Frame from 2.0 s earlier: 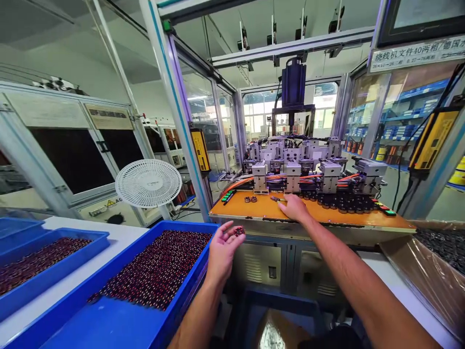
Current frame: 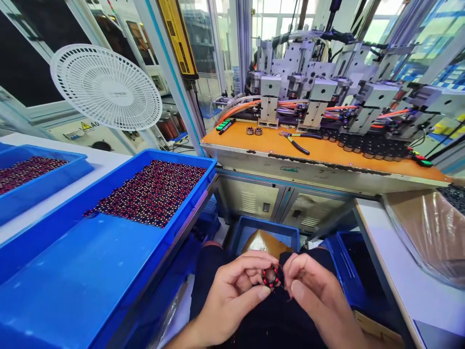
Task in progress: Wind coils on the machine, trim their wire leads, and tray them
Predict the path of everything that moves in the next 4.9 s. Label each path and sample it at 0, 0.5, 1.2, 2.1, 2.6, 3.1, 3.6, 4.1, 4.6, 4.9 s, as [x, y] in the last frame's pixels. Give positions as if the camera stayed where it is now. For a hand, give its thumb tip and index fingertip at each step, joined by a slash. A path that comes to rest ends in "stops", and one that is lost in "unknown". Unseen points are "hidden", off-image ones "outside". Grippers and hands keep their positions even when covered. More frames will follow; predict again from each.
red-wire stator coil: [272, 277] [272, 283] [289, 314] [274, 298] [272, 301] [271, 306] [276, 315] [280, 311] [284, 296] [286, 302]
left hand: [271, 295]/[272, 269] [276, 300]/[277, 275] [290, 328]/[294, 305] [277, 321]/[280, 288] [276, 332]/[280, 286] [278, 344]/[281, 299] outside/[284, 303] [280, 348]/[289, 302] [290, 335]/[289, 278] [288, 317]/[290, 300]
right hand: [289, 282]/[289, 290] [288, 276]/[296, 294] [280, 293]/[284, 292] [283, 287]/[287, 305] [283, 293]/[291, 313] [298, 321]/[300, 316] [291, 330]/[285, 313] [293, 320]/[288, 318] [304, 297]/[297, 306] [303, 305]/[299, 313]

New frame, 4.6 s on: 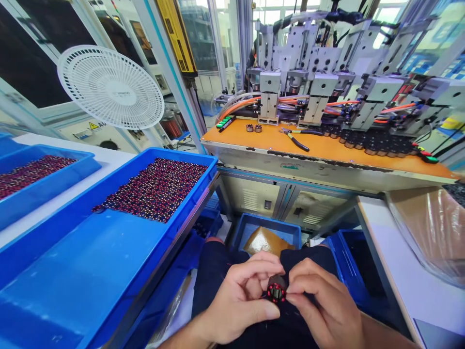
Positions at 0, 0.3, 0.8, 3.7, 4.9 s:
red-wire stator coil: [276, 289] [279, 295] [273, 285] [265, 296] [273, 276]
left hand: [280, 325]/[282, 271] [279, 309]/[283, 293] [268, 333]/[264, 304] [256, 295]/[272, 291] [273, 288]/[275, 273]
right hand: [295, 290]/[288, 298] [295, 297]/[291, 305] [293, 283]/[287, 292] [277, 304]/[277, 307] [292, 280]/[285, 288]

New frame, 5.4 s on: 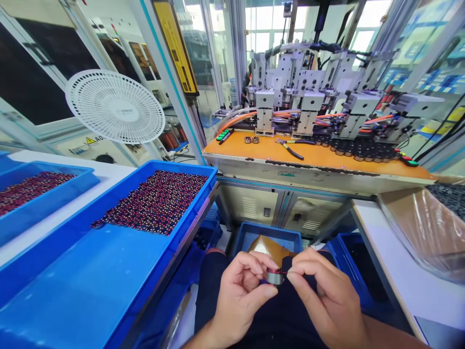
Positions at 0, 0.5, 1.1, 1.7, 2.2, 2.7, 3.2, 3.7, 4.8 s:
red-wire stator coil: [275, 276] [275, 273] [284, 263] [280, 270] [281, 272] [276, 272] [270, 272] [242, 261] [256, 257]
green-handled wire cutters: [290, 149] [290, 149] [290, 149] [290, 149] [290, 149] [290, 149] [290, 149] [288, 146] [291, 300]
left hand: [278, 289]/[266, 275] [279, 292]/[270, 276] [258, 247]/[262, 245] [289, 281]/[289, 261] [285, 286]/[284, 268] [278, 280]/[289, 269] [269, 287]/[282, 281] [242, 272]/[250, 267] [254, 270]/[262, 262]
right hand: [293, 273]/[289, 283] [278, 287]/[286, 297] [283, 274]/[281, 265] [293, 281]/[288, 269] [292, 281]/[287, 282] [321, 298]/[299, 293] [283, 274]/[295, 292] [283, 151]/[288, 144] [302, 338]/[272, 305]

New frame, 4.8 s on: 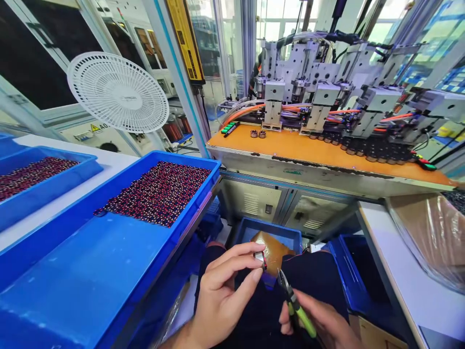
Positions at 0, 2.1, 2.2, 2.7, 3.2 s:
red-wire stator coil: [260, 259] [261, 273] stops
left hand: [258, 271]/[267, 265] [256, 286]/[251, 271] [255, 287]/[251, 272] [255, 287]/[250, 270] [255, 285]/[252, 268]
right hand: [307, 348]/[274, 308] outside/[277, 297] outside/[278, 296] [301, 346]/[281, 290] [294, 341]/[275, 292]

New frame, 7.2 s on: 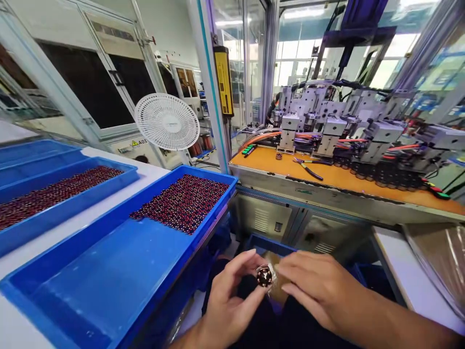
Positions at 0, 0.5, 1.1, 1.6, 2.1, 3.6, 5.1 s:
copper-wire stator coil: [264, 276] [274, 280] [286, 285] [293, 296] [293, 293] [305, 312] [306, 323]

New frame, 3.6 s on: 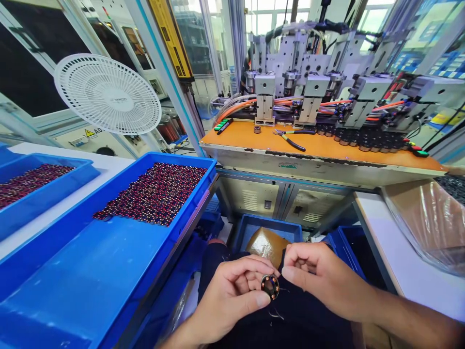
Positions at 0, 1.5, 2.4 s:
copper-wire stator coil: [270, 287] [271, 297] [267, 309]
left hand: [271, 301]/[275, 275] [273, 331]/[276, 284] [258, 343]/[273, 295]
right hand: [281, 271]/[291, 284] [281, 285]/[286, 302] [281, 316]/[277, 313]

